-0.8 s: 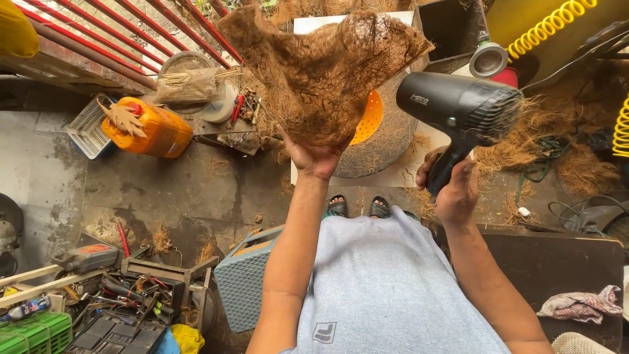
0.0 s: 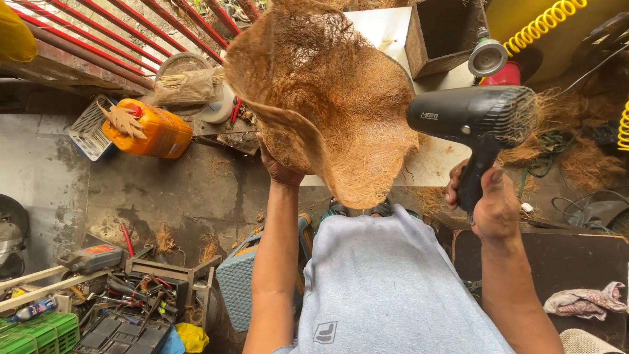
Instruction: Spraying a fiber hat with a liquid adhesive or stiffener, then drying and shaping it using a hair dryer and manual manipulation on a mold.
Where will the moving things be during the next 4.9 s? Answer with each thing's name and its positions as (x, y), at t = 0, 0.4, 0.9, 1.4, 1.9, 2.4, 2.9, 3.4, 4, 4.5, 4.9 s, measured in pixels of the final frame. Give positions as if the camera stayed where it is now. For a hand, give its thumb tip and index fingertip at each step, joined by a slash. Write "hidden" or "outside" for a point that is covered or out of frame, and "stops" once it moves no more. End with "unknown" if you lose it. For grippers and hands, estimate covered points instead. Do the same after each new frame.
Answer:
brown coconut fiber hat: (322, 103) (331, 116) (337, 124) (333, 123) (322, 116) (295, 112) (333, 120) (353, 133) (313, 104) (305, 101) (293, 98)
black hair dryer: (476, 122) (443, 130) (423, 137) (436, 133) (436, 131) (424, 150) (403, 95) (415, 56) (462, 91) (465, 106) (459, 91)
left hand: (252, 127)/(288, 109) (252, 127)/(284, 108) (259, 125)/(286, 108) (256, 128)/(280, 110) (248, 131)/(266, 108) (226, 137)/(239, 110) (262, 145)/(288, 122) (288, 142)/(309, 127) (257, 128)/(251, 107) (277, 128)/(246, 88) (298, 144)/(270, 90)
right hand: (498, 171)/(457, 175) (471, 171)/(447, 182) (455, 173)/(437, 189) (466, 163)/(455, 190) (468, 164)/(450, 185) (468, 173)/(451, 194) (438, 131)/(429, 147) (453, 88)/(412, 125) (492, 135)/(458, 132) (477, 158)/(470, 139) (463, 155)/(466, 133)

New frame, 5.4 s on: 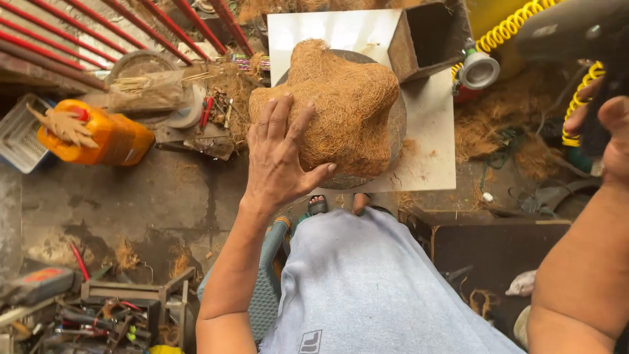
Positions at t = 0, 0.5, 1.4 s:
brown coconut fiber hat: (329, 110) (362, 84) (345, 108)
black hair dryer: (588, 39) (464, 4) (436, 34)
left hand: (337, 166)/(311, 107) (314, 126)/(273, 87) (300, 157)/(315, 136)
right hand: (603, 105)/(591, 114) (486, 15)/outside (472, 30)/(461, 15)

